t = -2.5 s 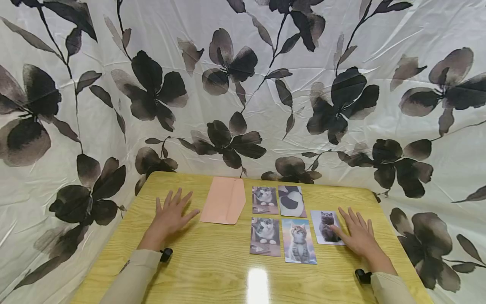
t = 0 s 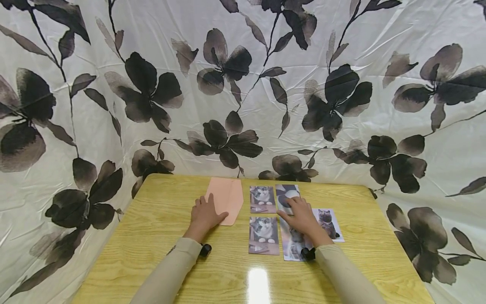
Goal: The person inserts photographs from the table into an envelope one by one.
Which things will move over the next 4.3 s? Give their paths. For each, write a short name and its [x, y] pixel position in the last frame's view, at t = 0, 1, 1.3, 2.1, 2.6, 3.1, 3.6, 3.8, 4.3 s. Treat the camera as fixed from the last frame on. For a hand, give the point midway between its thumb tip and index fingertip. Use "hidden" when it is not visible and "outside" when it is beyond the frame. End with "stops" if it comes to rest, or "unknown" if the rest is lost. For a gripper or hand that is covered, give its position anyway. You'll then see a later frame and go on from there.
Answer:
gray and white kitten photo: [263, 199] [263, 199] [262, 199] [261, 199] [259, 199] [259, 201] [266, 187] [261, 188] [251, 192]
right hand: [273, 205] [267, 209] [266, 210] [263, 210] [263, 208] [265, 204] [269, 197] [265, 197] [254, 201]

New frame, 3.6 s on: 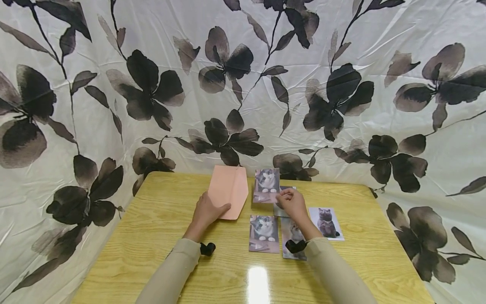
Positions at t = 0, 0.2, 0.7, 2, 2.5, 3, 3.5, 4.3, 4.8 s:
gray and white kitten photo: [267, 186] [262, 187] [252, 191] [243, 189] [242, 188] stops
right hand: [270, 195] [266, 196] [255, 200] [241, 196] [237, 196] [235, 196] [233, 195] [266, 195] [285, 201]

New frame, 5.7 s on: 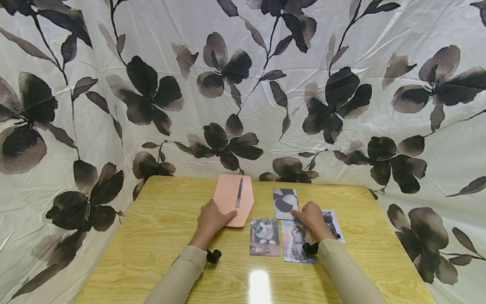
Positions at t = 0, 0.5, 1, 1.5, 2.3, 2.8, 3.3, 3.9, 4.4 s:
black and white patched cat photo: [286, 203] [286, 203] [287, 204] [285, 205] [283, 205] [282, 202] [278, 198] [264, 194] [254, 195]
right hand: [290, 212] [289, 212] [288, 215] [286, 215] [287, 210] [287, 207] [283, 203] [270, 201] [259, 202]

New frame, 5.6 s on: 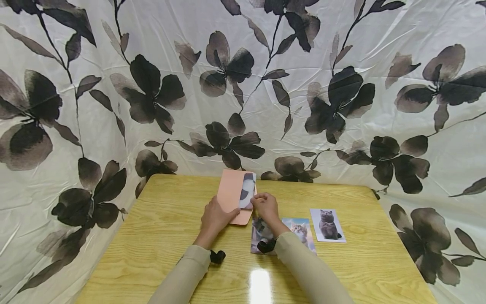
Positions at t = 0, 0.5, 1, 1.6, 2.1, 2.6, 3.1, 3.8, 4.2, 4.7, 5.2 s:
right hand: [245, 198] [242, 197] [239, 196] [237, 193] [238, 192] [241, 191] [257, 193] [282, 199] [299, 206] [320, 219] [325, 229]

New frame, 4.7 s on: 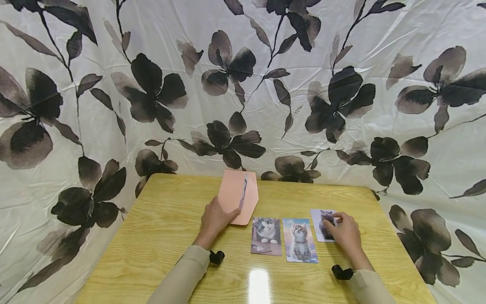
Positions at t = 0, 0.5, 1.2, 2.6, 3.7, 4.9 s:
dark cat photo with white background: [326, 225] [327, 226] [327, 226] [295, 199] [259, 195] [249, 191]
right hand: [320, 218] [325, 229] [329, 227] [298, 206] [264, 200] [247, 195]

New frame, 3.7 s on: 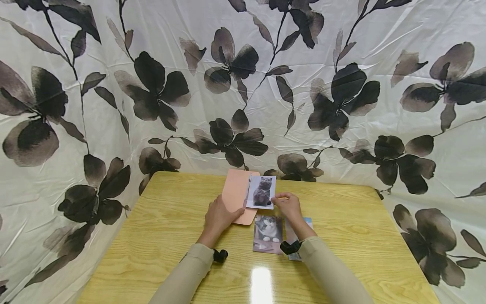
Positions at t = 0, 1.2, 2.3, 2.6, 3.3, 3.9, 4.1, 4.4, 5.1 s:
dark cat photo with white background: [261, 193] [251, 189] stops
right hand: [266, 198] [249, 193] [244, 193] [243, 193] [245, 192] [262, 198] [269, 200] [281, 206] [294, 222]

